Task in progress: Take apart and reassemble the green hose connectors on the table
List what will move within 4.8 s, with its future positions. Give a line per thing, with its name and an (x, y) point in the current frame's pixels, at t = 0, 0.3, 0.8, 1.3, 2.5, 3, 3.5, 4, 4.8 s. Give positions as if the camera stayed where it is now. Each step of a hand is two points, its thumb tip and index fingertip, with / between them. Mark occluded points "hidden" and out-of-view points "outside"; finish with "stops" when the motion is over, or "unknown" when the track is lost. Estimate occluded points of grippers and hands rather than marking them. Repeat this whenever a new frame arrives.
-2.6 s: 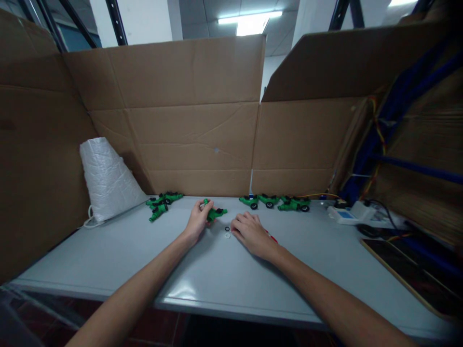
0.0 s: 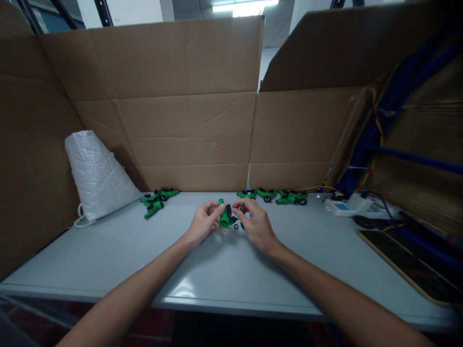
green Y-shaped hose connector: (226, 216) (225, 216) (225, 216) (224, 216) (225, 217) (225, 217) (225, 217) (225, 218) (218, 211)
left hand: (227, 207)/(224, 211) (227, 207)/(224, 210) (227, 208)/(223, 211) (226, 207)/(222, 211) (226, 209)/(223, 211) (227, 208)/(223, 210) (227, 209)/(224, 211) (227, 209)/(225, 212) (217, 202)/(214, 198)
right hand: (235, 209)/(234, 211) (235, 209)/(234, 211) (234, 210)/(233, 212) (233, 210)/(232, 211) (233, 211)/(232, 211) (234, 209)/(233, 213) (233, 209)/(232, 214) (232, 210)/(233, 215) (246, 208)/(246, 210)

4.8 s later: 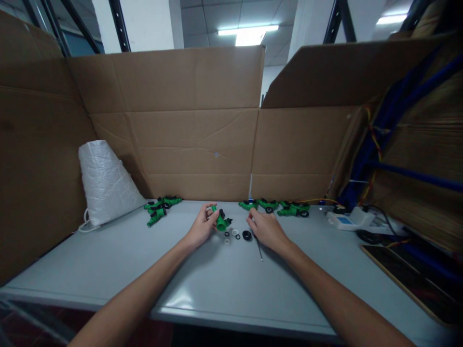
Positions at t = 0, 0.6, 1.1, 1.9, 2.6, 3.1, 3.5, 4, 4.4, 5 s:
green Y-shaped hose connector: (221, 221) (217, 218) (229, 226) (245, 260) stops
purple-handled screwdriver: (255, 237) (248, 227) (251, 217) (254, 210) (252, 215) (243, 223) (241, 224) (238, 223) stops
left hand: (221, 211)/(217, 207) (219, 214)/(212, 211) (230, 223)/(226, 216) (241, 268)/(243, 246) (243, 265)/(240, 249) (242, 256)/(236, 248) (240, 253)/(237, 251) (237, 248)/(237, 250) (241, 251)/(239, 251) (241, 252)/(240, 251)
right hand: (249, 218)/(249, 221) (247, 229)/(249, 227) (250, 207)/(250, 209) (257, 203)/(255, 201) (253, 212)/(251, 207) (243, 221)/(241, 214) (241, 222)/(239, 215) (238, 223)/(237, 215) (237, 217)/(240, 214) (236, 217)/(236, 219)

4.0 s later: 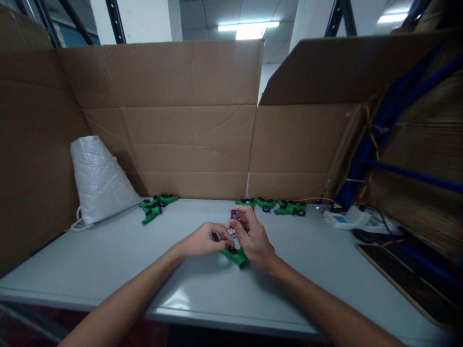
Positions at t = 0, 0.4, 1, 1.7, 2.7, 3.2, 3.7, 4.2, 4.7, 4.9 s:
right hand: (233, 222)/(233, 213) (232, 216)/(235, 213) (231, 216)/(231, 218) (231, 215)/(231, 217) (236, 211)/(226, 213) (233, 214)/(230, 214) stops

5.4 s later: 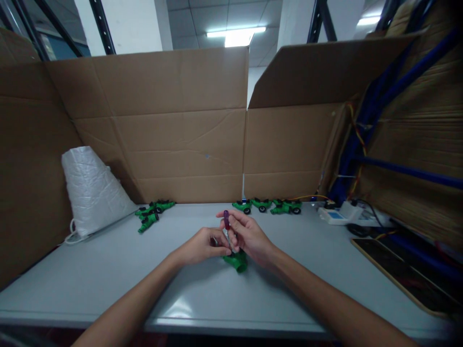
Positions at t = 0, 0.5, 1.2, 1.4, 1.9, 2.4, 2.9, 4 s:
left hand: (233, 255)/(230, 254) (233, 255)/(230, 255) (235, 255)/(231, 254) (236, 255)/(231, 254) (235, 256)/(232, 254) (235, 255)/(232, 254) (235, 254)/(231, 255) (229, 247)/(225, 251)
right hand: (229, 217)/(221, 218) (226, 221)/(227, 220) (226, 221)/(227, 222) (228, 218)/(226, 221) (226, 219)/(229, 222) (226, 220)/(228, 222) (224, 222)/(232, 224) (221, 222)/(228, 222)

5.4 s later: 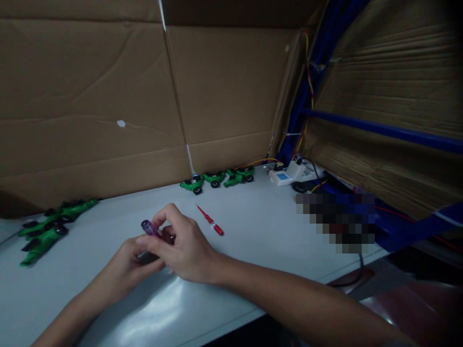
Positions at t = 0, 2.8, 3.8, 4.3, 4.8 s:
purple-handled screwdriver: (152, 231) (170, 216) stops
left hand: (166, 259)/(167, 258) (168, 279)/(171, 281) (137, 232)/(141, 229) (143, 236)/(152, 233) (146, 240)/(156, 237)
right hand: (137, 247)/(152, 231) (162, 216)/(171, 211) (160, 222)/(164, 219) stops

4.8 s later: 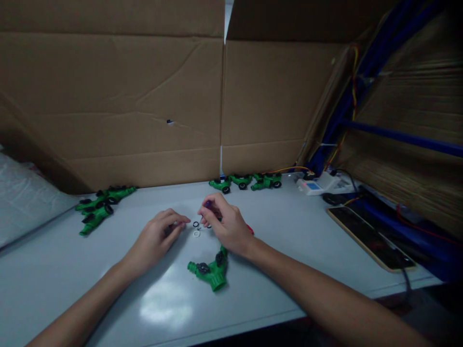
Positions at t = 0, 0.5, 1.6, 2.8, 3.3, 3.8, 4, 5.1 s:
left hand: (183, 226)/(191, 226) (188, 235)/(199, 234) (190, 238)/(188, 239) (188, 233)/(189, 234) (189, 238)/(189, 232) (189, 237)/(191, 231) (190, 237)/(188, 235) (191, 240)/(195, 233)
right hand: (203, 212)/(203, 209) (208, 209)/(208, 208) (199, 232)/(197, 233) (201, 228)/(200, 230) (205, 228)/(203, 228) (201, 231)/(201, 228) (200, 231)/(198, 230) (201, 235)/(202, 234)

